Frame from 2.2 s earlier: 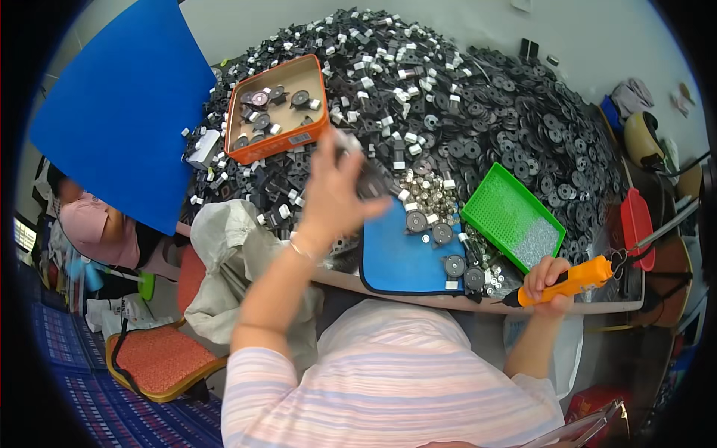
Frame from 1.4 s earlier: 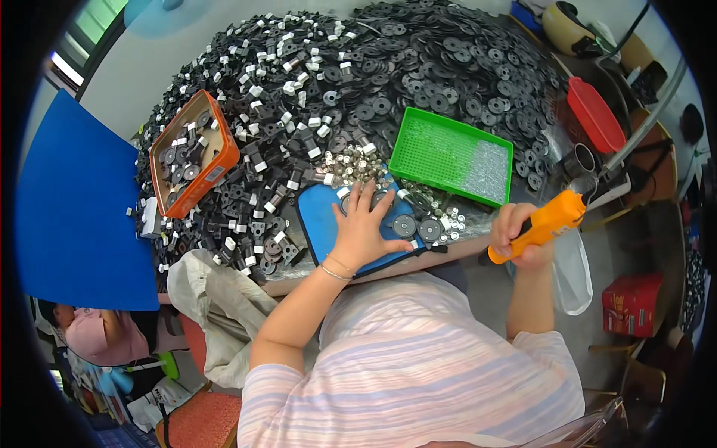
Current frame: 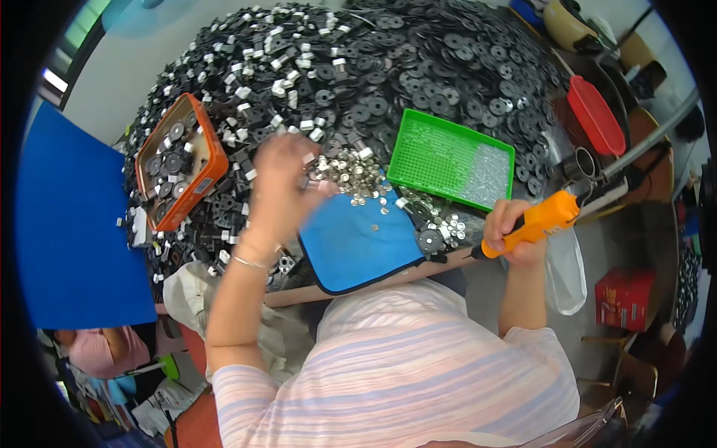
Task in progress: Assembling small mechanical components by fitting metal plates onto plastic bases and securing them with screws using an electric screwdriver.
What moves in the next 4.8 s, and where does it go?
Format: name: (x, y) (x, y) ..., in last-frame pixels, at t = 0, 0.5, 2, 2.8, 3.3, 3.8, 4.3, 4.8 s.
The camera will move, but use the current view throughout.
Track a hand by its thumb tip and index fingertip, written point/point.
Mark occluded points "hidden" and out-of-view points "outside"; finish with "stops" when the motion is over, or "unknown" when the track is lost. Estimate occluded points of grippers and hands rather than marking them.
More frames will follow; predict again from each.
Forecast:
orange electric screwdriver: (533, 224) (557, 218) (530, 206) (545, 217) (547, 193) (496, 177) stops
black plastic base with white tip: hidden hidden hidden hidden hidden (345, 247) (339, 247) (322, 259)
black plastic base with white tip: hidden hidden hidden hidden (364, 259) (366, 256) (393, 236) (394, 241)
left hand: (330, 187)/(317, 150) (424, 266)/(431, 231) (274, 206)/(237, 180) (249, 200)/(237, 199) (376, 250)/(364, 225) (343, 264)/(333, 233) (336, 261)/(325, 242) (298, 280)/(296, 261)
right hand: (519, 254)/(508, 227) (543, 252)/(532, 227) (525, 210)/(525, 189) (530, 223)/(534, 199) (530, 191)/(544, 166) (386, 262)/(377, 230) (404, 237)/(383, 216) (353, 242)/(339, 224)

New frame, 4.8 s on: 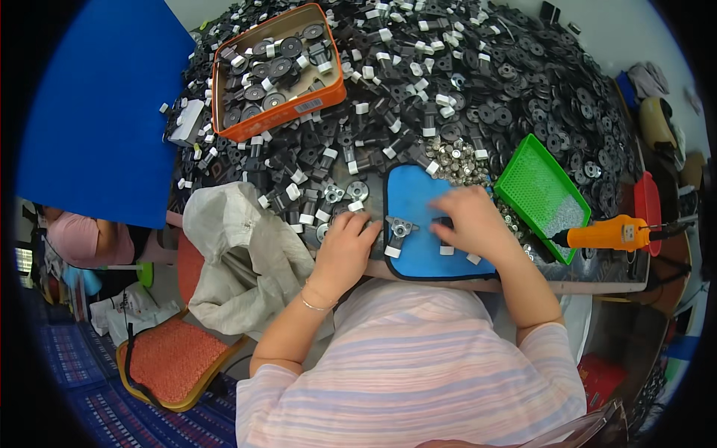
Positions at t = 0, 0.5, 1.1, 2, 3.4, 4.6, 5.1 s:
black plastic base with white tip: (398, 234) (398, 234) (398, 234) (396, 228) (416, 252) (404, 228) (402, 227)
black plastic base with white tip: hidden (413, 182) (414, 196) stops
black plastic base with white tip: hidden (443, 159) (451, 206) (451, 206) (456, 196) (449, 196) (449, 196)
black plastic base with white tip: hidden hidden (434, 120) (468, 248) stops
left hand: (368, 244)/(376, 224) (421, 217)/(432, 202) (402, 152)/(396, 145) (415, 269)/(417, 267) (431, 205)/(448, 188) (405, 232)/(406, 215) (413, 253)/(404, 237)
right hand: (441, 230)/(435, 207) (459, 161)/(457, 148) (441, 130)/(438, 105) (470, 267)/(470, 259) (471, 223)/(466, 217) (459, 231)/(457, 214) (451, 228)/(457, 208)

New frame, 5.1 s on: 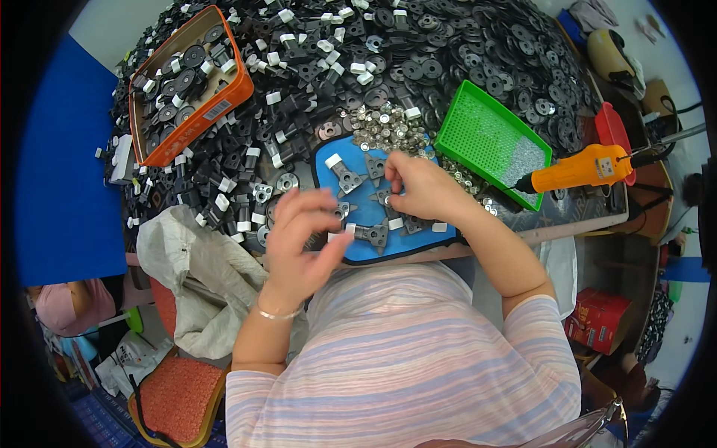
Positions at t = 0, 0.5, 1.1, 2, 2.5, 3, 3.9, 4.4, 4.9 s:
left hand: (350, 240)/(336, 226) outside outside (268, 231)/(303, 239) (281, 219)/(315, 228) (279, 224)/(307, 233) (264, 241)/(285, 245) stops
right hand: (395, 201)/(395, 178) (434, 178)/(434, 167) (430, 178)/(425, 166) (387, 163)/(392, 147) (428, 165)/(427, 164) (426, 167)/(424, 162) (356, 177)/(359, 163) (356, 180)/(357, 165) (364, 151)/(365, 138)

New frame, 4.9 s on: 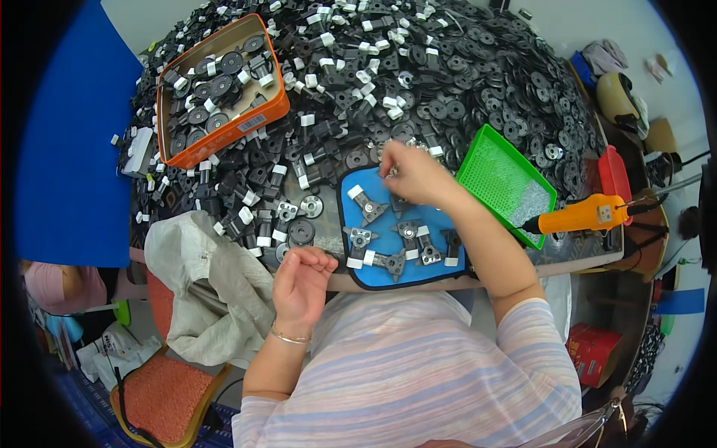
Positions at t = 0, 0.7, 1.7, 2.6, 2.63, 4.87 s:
left hand: (289, 255)/(309, 262) (307, 252)/(318, 254) stops
right hand: (388, 182)/(390, 169) (427, 159)/(430, 151) (426, 234)/(433, 221) (463, 211)/(471, 203) (462, 211)/(469, 204) (461, 216)/(460, 216)

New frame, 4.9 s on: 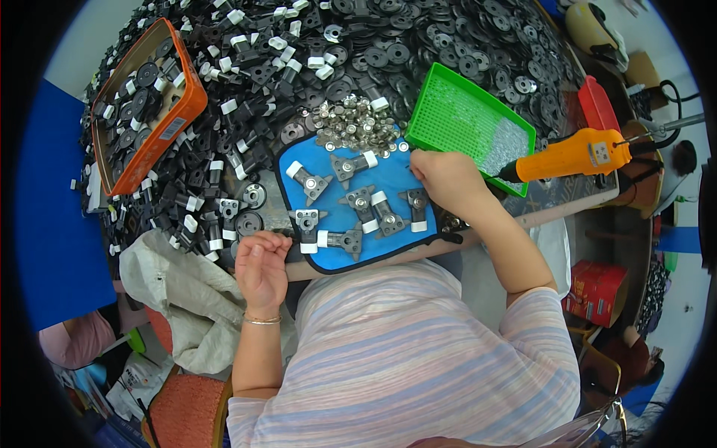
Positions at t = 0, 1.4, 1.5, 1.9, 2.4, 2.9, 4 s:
right hand: (424, 172)/(423, 171) (355, 236)/(357, 218) (356, 236)/(358, 217) (407, 151)/(408, 149) (404, 168)/(413, 165) (348, 202)/(358, 189) (318, 217)/(316, 213)

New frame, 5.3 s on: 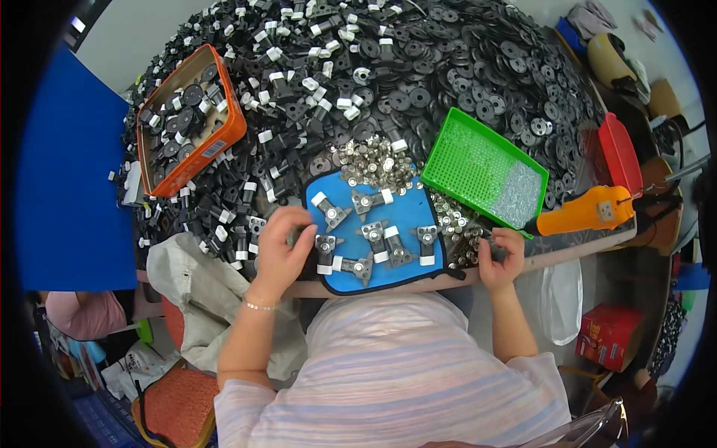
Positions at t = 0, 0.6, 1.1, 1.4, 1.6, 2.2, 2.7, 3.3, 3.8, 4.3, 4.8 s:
orange electric screwdriver: (584, 213) (584, 213) (584, 213) (584, 213) (584, 213) (584, 213) (584, 213) (584, 213) (599, 198) (568, 184) (568, 181)
black round plate with hole: (494, 248) (491, 246) (497, 249) (445, 246) (445, 248) (439, 233) (429, 235) (427, 237) stops
left hand: (312, 228)/(309, 222) (411, 138)/(424, 126) (416, 159)/(426, 126) (435, 262)/(455, 231) (434, 262)/(449, 230) (412, 238)/(404, 208) (411, 249)/(408, 223) (423, 254)/(426, 223) stops
right hand: (484, 242)/(497, 241) (483, 237)/(495, 230) (484, 239)/(496, 237) (460, 259)/(442, 217) (462, 268)/(431, 219) (434, 251)/(445, 217) (427, 256)/(435, 219) (517, 254)/(569, 247) (561, 184)/(577, 159) (525, 173)/(544, 161) (528, 173)/(544, 160)

